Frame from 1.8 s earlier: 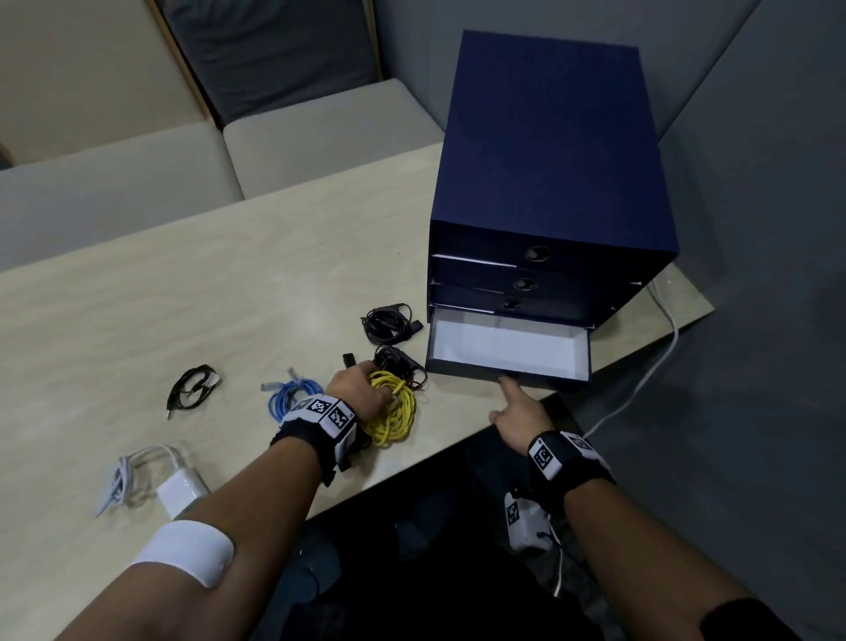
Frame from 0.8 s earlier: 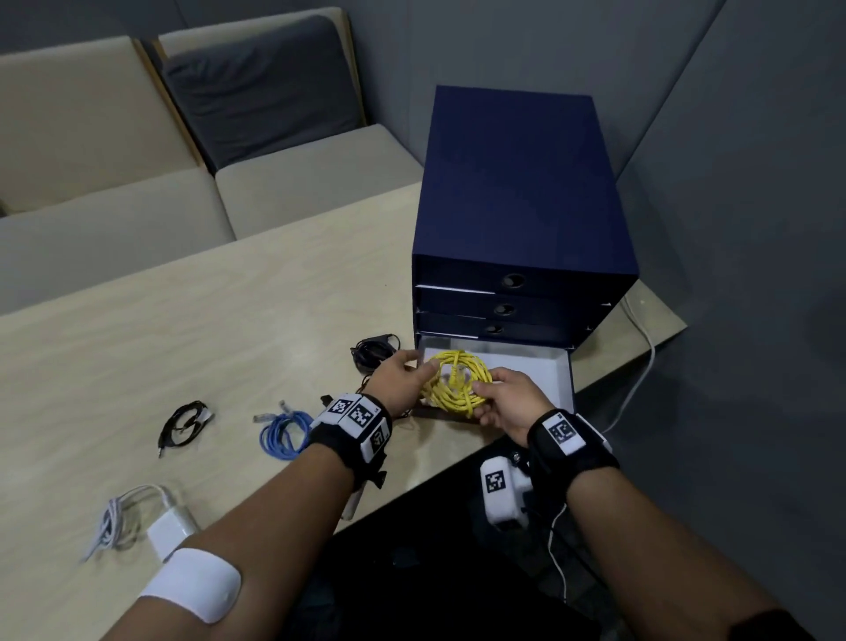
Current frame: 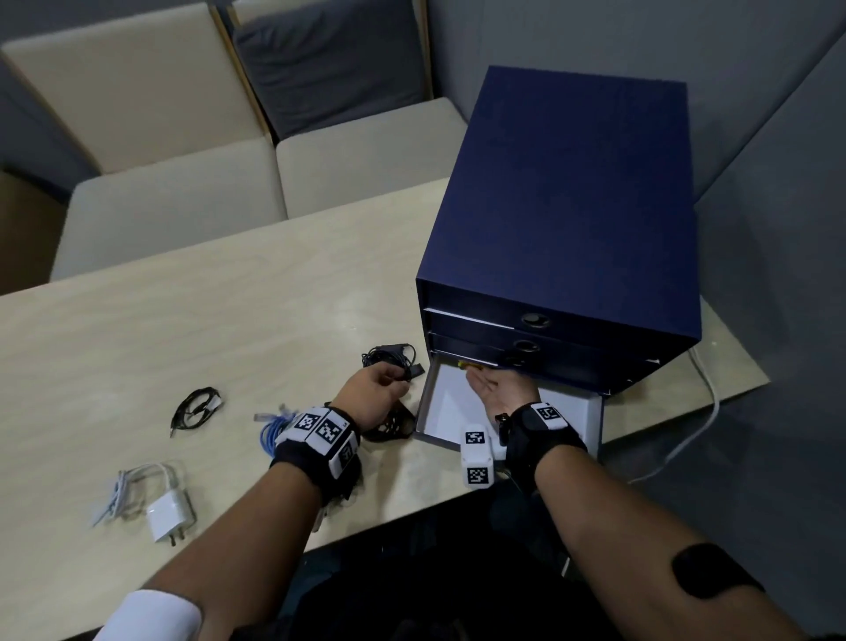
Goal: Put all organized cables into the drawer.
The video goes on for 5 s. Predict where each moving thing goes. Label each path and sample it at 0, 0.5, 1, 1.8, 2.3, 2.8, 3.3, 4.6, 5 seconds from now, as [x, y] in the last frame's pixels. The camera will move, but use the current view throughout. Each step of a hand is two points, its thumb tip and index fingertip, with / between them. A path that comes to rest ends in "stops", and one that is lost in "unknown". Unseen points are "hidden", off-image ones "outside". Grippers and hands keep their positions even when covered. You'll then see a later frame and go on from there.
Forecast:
black cable bundle: [391, 357] [391, 357] [382, 364] [382, 364] [501, 432] [539, 391] hidden hidden hidden
round black cable coil: [393, 423] [393, 423] [393, 423] [393, 423] [393, 423] hidden hidden [374, 418] [374, 395]
left hand: [406, 382]/[405, 374] [348, 370]/[355, 361] [258, 388]/[267, 378] [379, 376]/[389, 349] [497, 413]/[504, 404] [482, 378]/[486, 373] [474, 378]/[474, 373] [262, 408]/[272, 400] [360, 398]/[358, 362]
right hand: [481, 376]/[481, 368] [411, 372]/[414, 373] [390, 370]/[400, 347] [385, 381]/[408, 347] [506, 424]/[513, 435] [552, 389]/[545, 390] [548, 392]/[545, 389] [369, 413]/[393, 409] [376, 390]/[387, 397]

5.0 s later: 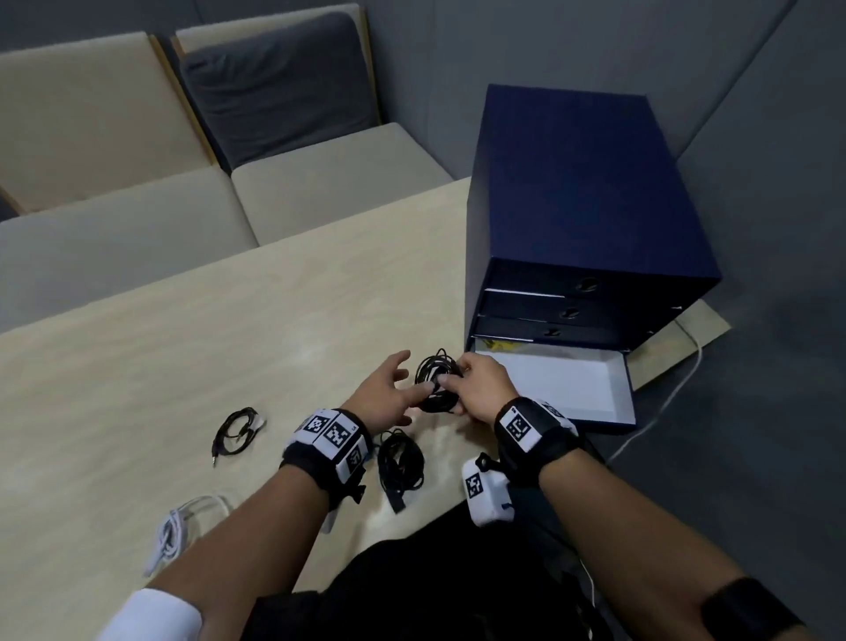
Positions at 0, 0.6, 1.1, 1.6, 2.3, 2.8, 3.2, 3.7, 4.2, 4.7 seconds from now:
round black cable coil: [438, 381] [522, 368] [511, 368] [504, 369] [498, 365] stops
black cable coil with plugs: [400, 463] [400, 463] [400, 463] [400, 463] [400, 463] [397, 464] [402, 462] [547, 375] [540, 365] hidden
coiled blue cable: [347, 439] [347, 439] [347, 439] [347, 439] [347, 439] [350, 440] [350, 449] [472, 376] [499, 372] [539, 383]
left hand: [433, 381]/[416, 353] [517, 369]/[511, 349] [517, 368]/[516, 354] [510, 376]/[511, 358] [317, 416]/[305, 393] [340, 439]/[327, 415] [340, 449]/[330, 439] [455, 376]/[447, 372] [489, 370]/[478, 364] [538, 374]/[532, 365]
right hand: [442, 375]/[453, 379] [530, 369]/[530, 370] [512, 372]/[518, 380] [511, 360]/[528, 374] [400, 427]/[406, 419] [401, 448]/[414, 439] [417, 445]/[427, 445] [563, 372]/[564, 381] [555, 370]/[562, 362] [562, 371]/[565, 370]

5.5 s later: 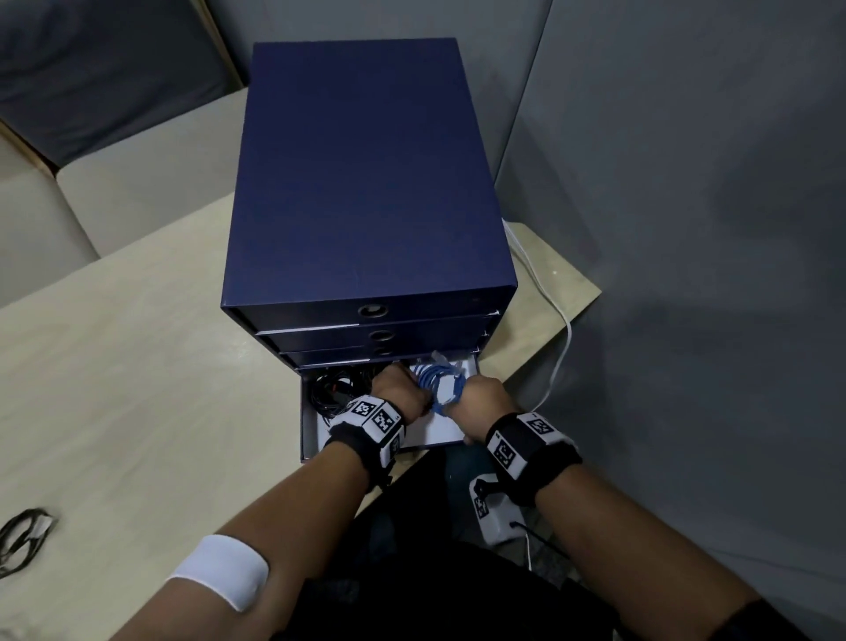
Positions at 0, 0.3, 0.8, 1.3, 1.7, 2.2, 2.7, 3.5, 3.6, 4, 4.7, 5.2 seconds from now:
coiled blue cable: [439, 382] [441, 377] [438, 378] [436, 367] stops
white charger with cable: outside outside outside outside outside outside outside [247, 459] [295, 429] [394, 414] [381, 422] [385, 422]
left hand: [433, 400]/[424, 399] [441, 391]/[439, 395] [428, 402]/[428, 401] [411, 390]/[416, 369] [259, 434]/[271, 410] outside outside [222, 440]/[234, 465] [280, 421]/[289, 431] [374, 428]/[379, 409] [367, 436]/[361, 436] [336, 411]/[346, 397]
right hand: [446, 401]/[463, 406] [451, 401]/[455, 361] [439, 411]/[432, 360] [425, 395]/[426, 385] [286, 430]/[298, 427] outside/[51, 628] outside [236, 464]/[265, 464] [293, 437]/[314, 442] [399, 421]/[412, 413] [374, 420]/[394, 409] [384, 391]/[394, 396]

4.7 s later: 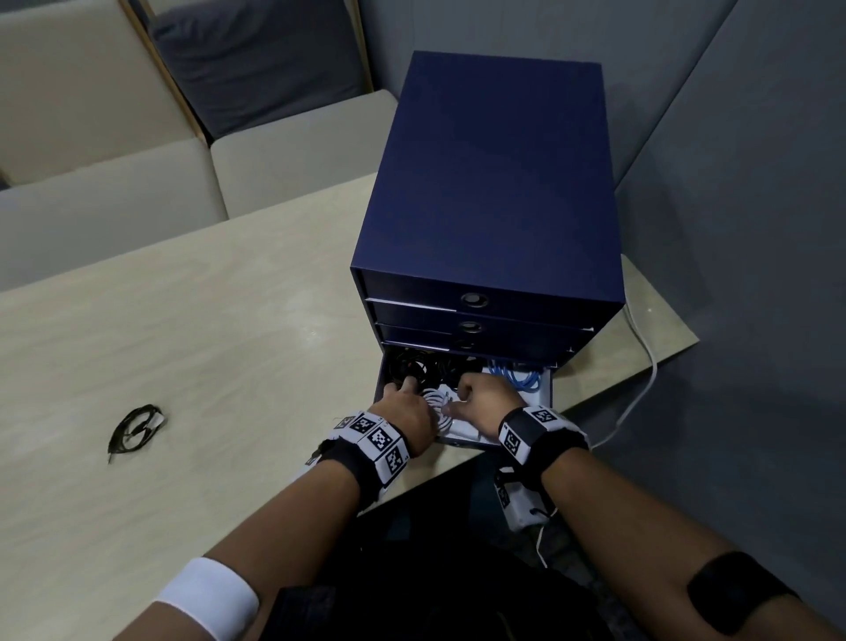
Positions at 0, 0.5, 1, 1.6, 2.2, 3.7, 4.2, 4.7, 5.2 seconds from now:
navy drawer with white interior: [465, 399] [465, 399] [465, 399] [465, 399] [465, 399] [465, 399] [465, 399] [456, 399] [467, 382]
thin black audio cable: [136, 430] [136, 430] [136, 430] [133, 429] [132, 411] [515, 411] [503, 409] [488, 412] [488, 412]
left hand: [432, 420]/[425, 419] [412, 388]/[421, 378] [217, 397]/[229, 382] [128, 458]/[142, 432] [147, 417]/[146, 427] [494, 400]/[499, 393] [433, 394]/[446, 392] [384, 407]/[388, 413] [389, 408]/[394, 415]
right hand: [441, 407]/[461, 402] [457, 382]/[465, 389] [284, 386]/[291, 385] [164, 426]/[175, 422] [167, 379]/[170, 368] [529, 393]/[514, 388] [526, 398]/[509, 391] [481, 447]/[498, 474] [485, 428]/[488, 413]

